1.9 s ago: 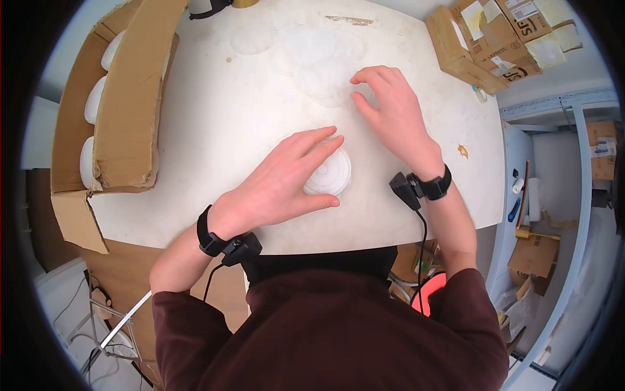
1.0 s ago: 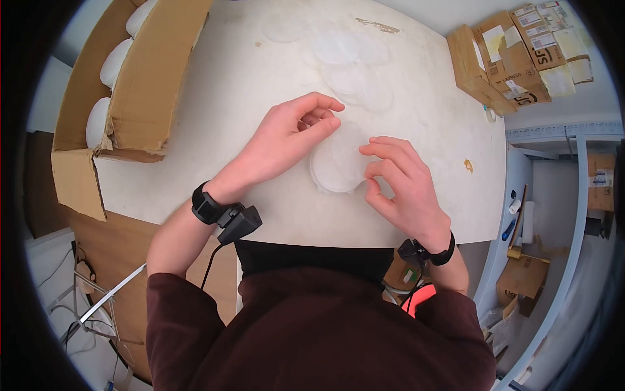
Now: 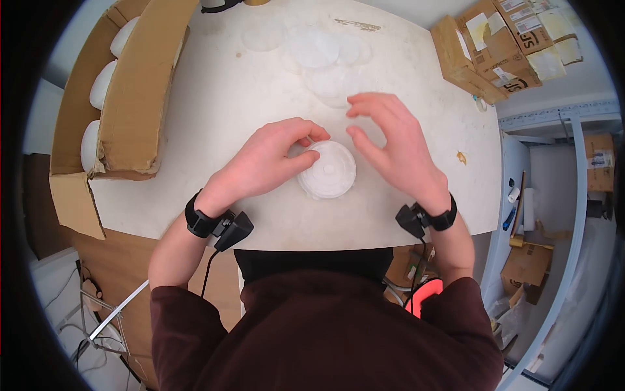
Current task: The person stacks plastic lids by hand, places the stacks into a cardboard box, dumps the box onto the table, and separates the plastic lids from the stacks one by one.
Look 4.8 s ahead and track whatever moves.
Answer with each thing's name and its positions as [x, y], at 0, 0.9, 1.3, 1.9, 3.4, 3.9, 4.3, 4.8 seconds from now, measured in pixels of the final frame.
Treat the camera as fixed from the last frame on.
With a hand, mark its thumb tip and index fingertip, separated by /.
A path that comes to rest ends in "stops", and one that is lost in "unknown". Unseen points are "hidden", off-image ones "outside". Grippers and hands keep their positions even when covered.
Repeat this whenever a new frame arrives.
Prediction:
thick stack of plastic lids: [327, 170] [327, 170] [327, 170] [327, 170] [329, 176] [169, 123] [74, 131] [82, 141]
clear plastic lid: [335, 88] [329, 156] [327, 169] [328, 171] hidden hidden hidden hidden
clear plastic lid: hidden [360, 95] [360, 95] [355, 89] [328, 178] hidden hidden hidden
left hand: [312, 154]/[321, 141] [303, 115]/[311, 115] [320, 148]/[324, 136] [319, 155]/[325, 141] [319, 194]/[320, 140] [144, 167]/[137, 34] [65, 118]/[71, 97] [80, 141]/[82, 110]
right hand: [354, 133]/[356, 119] [352, 182]/[356, 176] [335, 202]/[340, 196] [360, 115]/[367, 97] [350, 157]/[348, 145] [367, 148]/[356, 128] [354, 154]/[346, 131] [348, 160]/[340, 139]

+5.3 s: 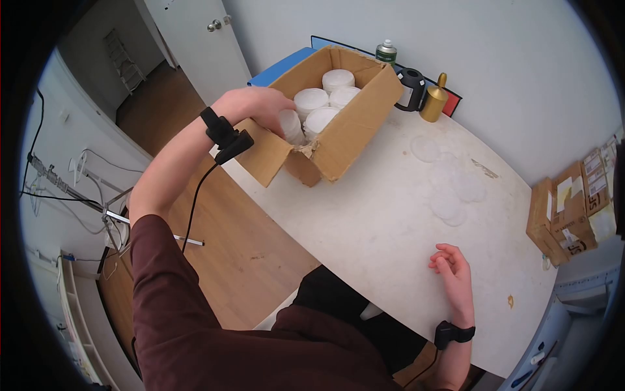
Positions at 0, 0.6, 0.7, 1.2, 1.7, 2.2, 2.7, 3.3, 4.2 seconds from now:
thick stack of plastic lids: [287, 123] [287, 119] [289, 121] [288, 118] [306, 81] [311, 98] stops
left hand: [279, 139]/[290, 111] [277, 133]/[293, 102] [277, 136]/[294, 106] [276, 128]/[291, 101] [309, 93]/[319, 70] [305, 106]/[321, 83] [300, 107]/[313, 90] [287, 135]/[293, 115] [286, 119]/[297, 97]

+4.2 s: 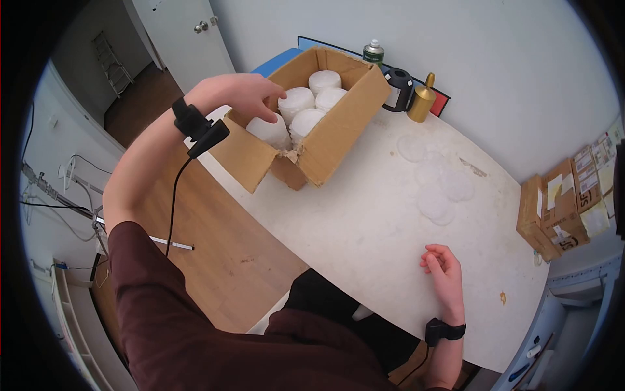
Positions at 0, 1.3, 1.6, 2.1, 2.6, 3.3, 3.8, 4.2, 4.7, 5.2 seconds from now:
clear plastic lid: [436, 208] [427, 214] [423, 220] [431, 228] [439, 240] [430, 258] [430, 258] hidden hidden hidden
clear plastic lid: [457, 186] [457, 186] [466, 193] [477, 232] [474, 232] [455, 246] [431, 253] [435, 254] [434, 257] [430, 258]
left hand: [271, 123]/[283, 100] [416, 211]/[415, 202] [414, 205]/[416, 199] [426, 204]/[428, 204] [423, 220]/[438, 207] [414, 230]/[427, 232] [423, 239]/[427, 237] [421, 241]/[428, 235] [421, 245]/[430, 236] [420, 247]/[430, 238]
right hand: [429, 255]/[425, 249] [458, 204]/[462, 200] [474, 213]/[475, 212] [495, 238]/[488, 237] [491, 242]/[484, 240] [461, 262]/[465, 261] [431, 274]/[438, 274] [433, 273]/[441, 263] [429, 274]/[441, 259] [453, 240]/[456, 235]

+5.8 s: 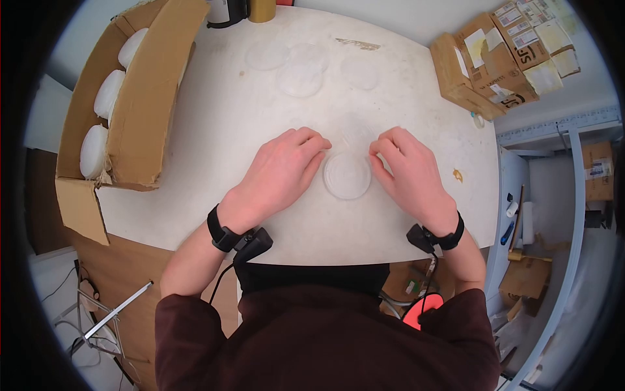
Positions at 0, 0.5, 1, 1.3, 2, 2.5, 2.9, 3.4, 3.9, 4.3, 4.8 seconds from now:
clear plastic lid: [349, 149] [346, 177] [347, 176] [347, 176] hidden hidden hidden hidden hidden hidden hidden
clear plastic lid: [362, 71] [362, 71] [362, 71] [360, 71] [352, 172] [346, 177] [343, 176] [343, 176] [343, 176] hidden hidden
clear plastic lid: [300, 79] [300, 79] [300, 79] [300, 79] [300, 79] [300, 79] [300, 79] [299, 75] [351, 83] [347, 177] [341, 175]
left hand: [319, 160]/[325, 147] [327, 172]/[333, 156] [327, 172]/[332, 157] [326, 171]/[332, 157] [332, 173]/[342, 143] [332, 203]/[352, 158] [335, 203]/[352, 162] [335, 203]/[350, 162] [335, 197]/[341, 147] [328, 175]/[333, 138] [333, 200]/[349, 157]
right hand: [377, 159]/[379, 155] [355, 205]/[358, 198] [372, 91]/[372, 90] [371, 91]/[371, 90] [377, 167]/[376, 172] [374, 173]/[369, 167] [344, 109]/[341, 99] [326, 91]/[320, 86] [381, 95]/[377, 99] [375, 170]/[373, 176] [375, 173]/[370, 165]

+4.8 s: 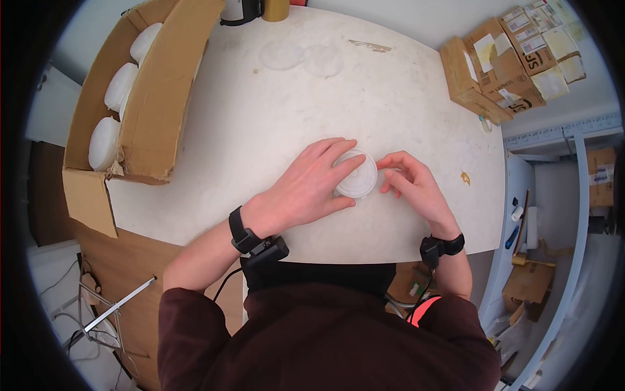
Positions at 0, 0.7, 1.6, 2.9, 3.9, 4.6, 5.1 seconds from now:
clear plastic lid: [323, 61] [318, 61] [387, 151] [353, 177] [345, 169] hidden hidden
clear plastic lid: [281, 55] [281, 55] [281, 55] [281, 55] [379, 131] [357, 174] hidden
left hand: [346, 199]/[363, 157] [350, 203]/[360, 161] [352, 201]/[358, 154] [342, 202]/[361, 152] [342, 194]/[337, 121] [349, 204]/[363, 154] [353, 194]/[354, 143]
right hand: [387, 173]/[382, 166] [334, 72]/[335, 69] [413, 141]/[410, 149] [372, 164]/[374, 155] [407, 129]/[400, 132] [386, 155]/[382, 149] [389, 151]/[384, 150]

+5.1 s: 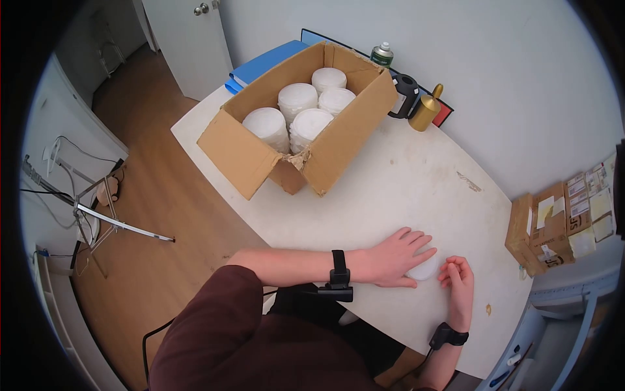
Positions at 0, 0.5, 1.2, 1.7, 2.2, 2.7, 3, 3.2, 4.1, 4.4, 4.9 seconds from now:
short stack of plastic lids: [422, 264] [412, 278] [339, 75] [343, 76] [340, 73] [344, 66] [339, 75] [340, 81] [337, 75] stops
left hand: [415, 281]/[434, 247] [402, 298]/[422, 251] [345, 87]/[326, 67] [330, 92]/[331, 68] [327, 87]/[316, 74] [333, 56]/[329, 54] [321, 90]/[320, 86] [325, 85]/[327, 80] [328, 84]/[323, 78] [317, 74]/[321, 69] [320, 62]/[324, 60]

